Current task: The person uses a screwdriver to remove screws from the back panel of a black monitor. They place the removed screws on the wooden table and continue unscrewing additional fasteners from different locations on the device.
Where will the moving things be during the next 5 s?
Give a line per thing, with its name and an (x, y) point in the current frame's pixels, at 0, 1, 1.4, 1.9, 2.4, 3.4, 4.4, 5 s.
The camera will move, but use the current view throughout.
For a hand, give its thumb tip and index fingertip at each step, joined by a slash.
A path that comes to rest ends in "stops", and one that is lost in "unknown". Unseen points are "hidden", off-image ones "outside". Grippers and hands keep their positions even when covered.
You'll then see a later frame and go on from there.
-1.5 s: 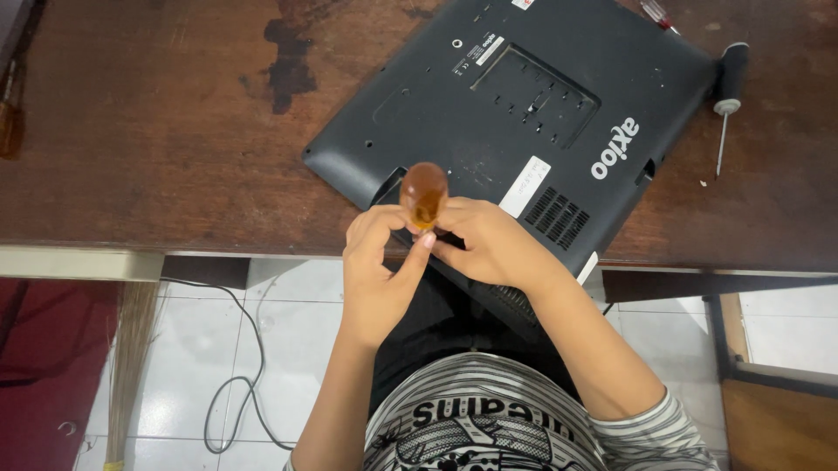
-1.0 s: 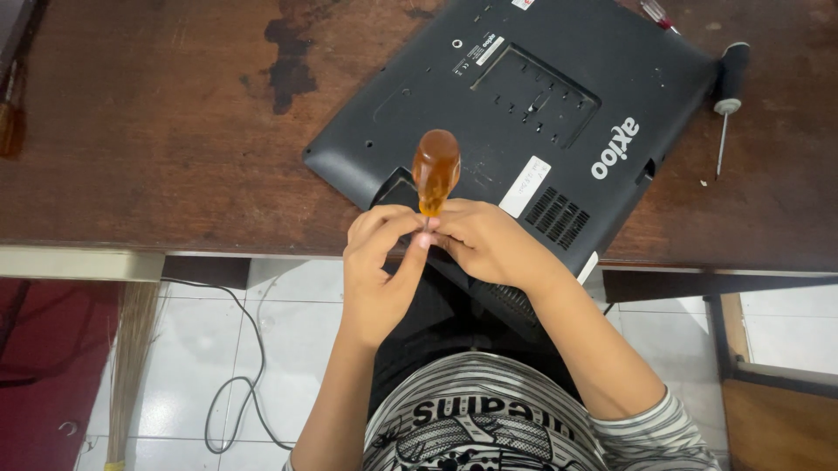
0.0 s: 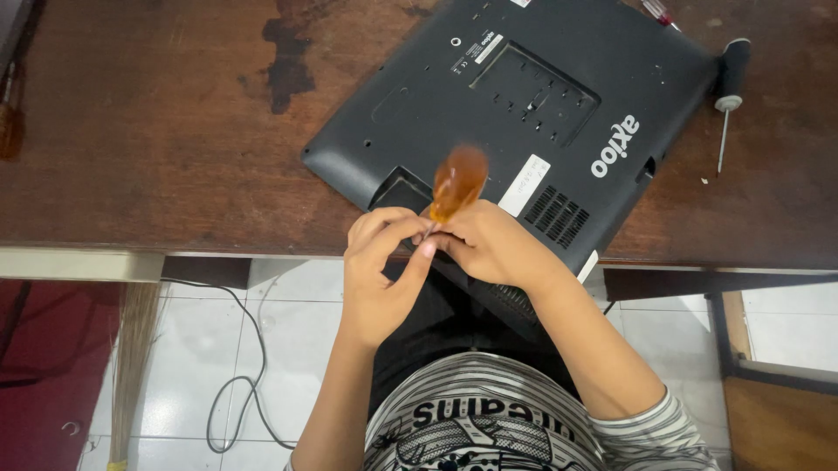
long screwdriver with amber handle: (445, 207) (427, 201) (442, 198) (428, 213) (438, 195) (418, 220) (475, 169) (533, 130)
left hand: (433, 239)/(430, 237) (422, 233)/(422, 230) (430, 236)/(428, 228) (432, 233)/(417, 233) (423, 232)/(428, 229) (435, 234)/(413, 241) (384, 233)/(395, 232) (425, 254)/(415, 240)
right hand: (425, 240)/(412, 237) (417, 242)/(428, 246) (429, 236)/(418, 238) (424, 242)/(418, 241) (426, 234)/(416, 243) (418, 241)/(414, 243) (422, 233)/(414, 241) (435, 215)/(421, 229)

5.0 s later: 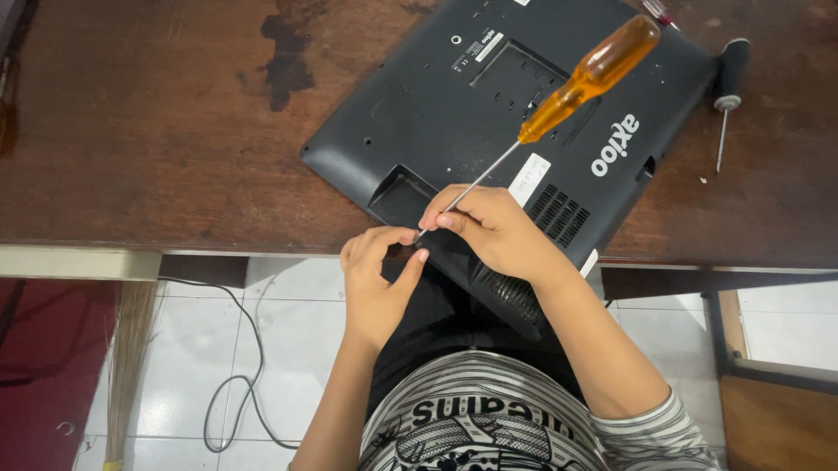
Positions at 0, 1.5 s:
long screwdriver with amber handle: (534, 128) (544, 111)
small black screw: (415, 241) (434, 221)
left hand: (425, 252)/(415, 238) (401, 210)/(411, 216)
right hand: (435, 213)/(422, 227) (465, 182)/(453, 185)

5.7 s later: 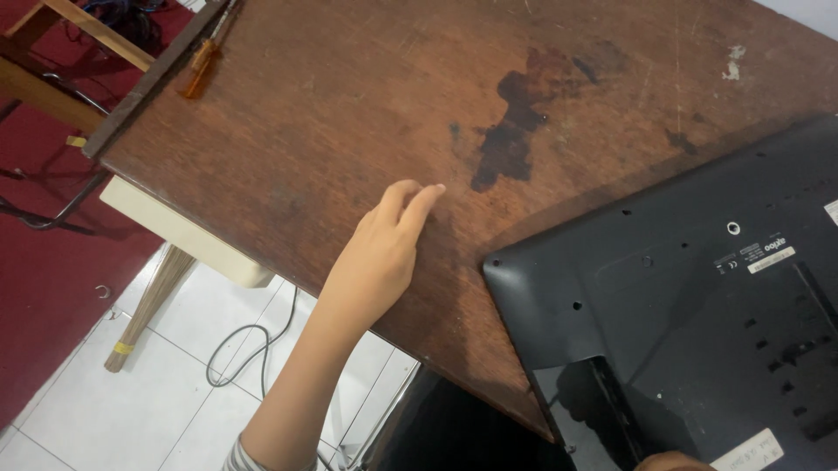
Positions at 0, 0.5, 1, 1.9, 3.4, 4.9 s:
black Axioo monitor: (733, 340) (733, 340) (776, 392) (778, 440) (796, 387) (796, 387)
left hand: (403, 236)/(437, 192) (387, 238)/(420, 184) (580, 283)/(571, 236) outside/(539, 426) outside/(564, 467) outside

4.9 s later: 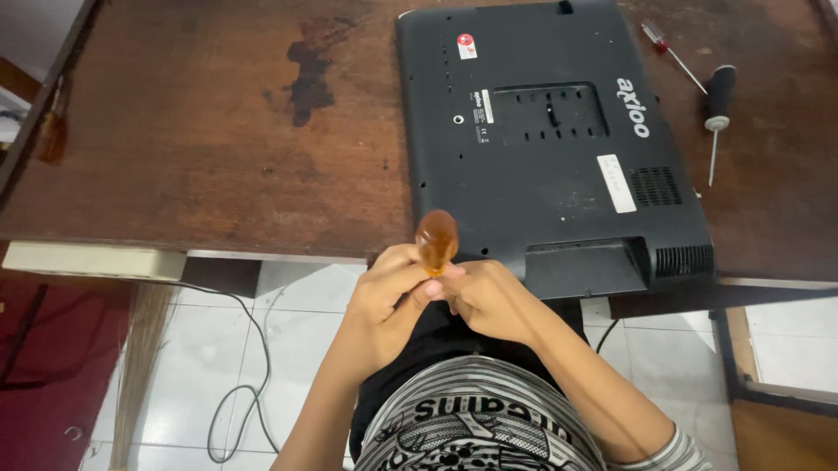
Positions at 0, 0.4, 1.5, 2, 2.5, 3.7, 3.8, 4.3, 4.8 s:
long screwdriver with amber handle: (436, 259) (442, 263) (443, 272) (453, 278) (447, 277) (437, 275) (437, 280) (443, 272) (439, 283)
left hand: (441, 277)/(451, 291) (445, 285)/(433, 298) (449, 292)/(430, 297) (449, 292)/(435, 294) (443, 293)/(435, 294) (441, 293)/(427, 291) (445, 295)/(431, 292) (437, 293)/(440, 293) (437, 298)/(437, 302)
right hand: (444, 293)/(454, 306) (433, 291)/(446, 299) (437, 292)/(439, 305) (433, 296)/(440, 293) (432, 295)/(441, 307) (427, 295)/(436, 298) (427, 294)/(435, 304) (429, 303)/(439, 296) (435, 292)/(440, 303)

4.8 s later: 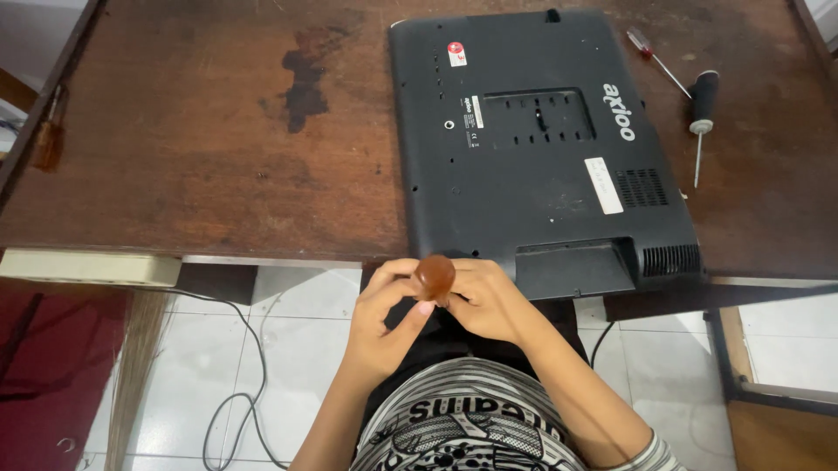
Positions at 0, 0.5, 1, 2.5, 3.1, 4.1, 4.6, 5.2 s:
long screwdriver with amber handle: (433, 284) (442, 291) (433, 277) (442, 270) (445, 279) (436, 268) (428, 266) (434, 291)
left hand: (431, 298)/(432, 302) (434, 300)/(427, 300) (425, 293)/(425, 295) (427, 290)/(425, 288) (433, 295)/(431, 287) (432, 292)/(427, 288) (435, 295)/(432, 285) (438, 294)/(424, 294)

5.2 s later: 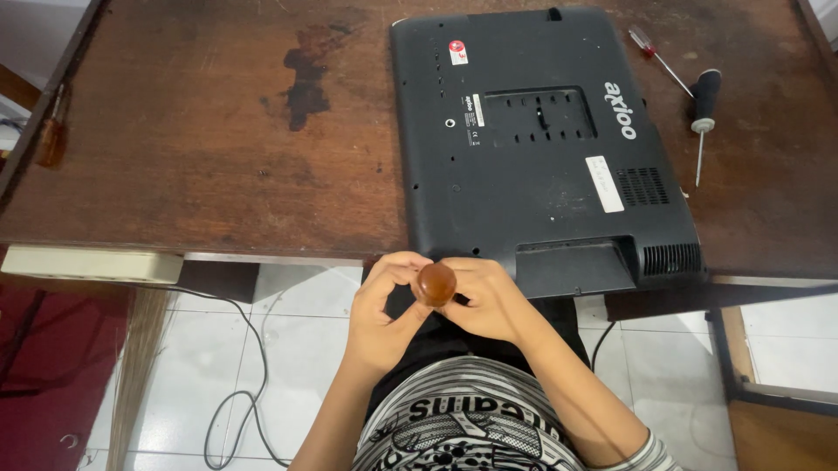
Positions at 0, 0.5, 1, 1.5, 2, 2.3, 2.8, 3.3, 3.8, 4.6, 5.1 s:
long screwdriver with amber handle: (433, 289) (430, 264) (432, 274) (431, 261) (443, 263) (438, 271) (439, 268) (430, 305) (519, 213) (556, 182) (564, 184)
small black screw: hidden hidden hidden hidden hidden hidden hidden hidden (420, 298) (445, 251) (447, 251)
left hand: (437, 291)/(423, 292) (426, 286)/(433, 286) (438, 291)/(425, 284) (429, 287)/(423, 284) (428, 287)/(431, 284) (432, 290)/(427, 288) (430, 292)/(431, 289) (436, 294)/(423, 296) (390, 274)/(400, 274) (448, 268)/(438, 241) (441, 253)/(441, 247)
right hand: (425, 291)/(437, 304) (420, 296)/(431, 301) (425, 289)/(435, 304) (421, 299)/(434, 299) (424, 290)/(432, 301) (425, 299)/(440, 303) (426, 291)/(430, 299) (421, 298)/(427, 304) (437, 274)/(434, 282) (488, 220)/(481, 221) (482, 229)/(476, 229)

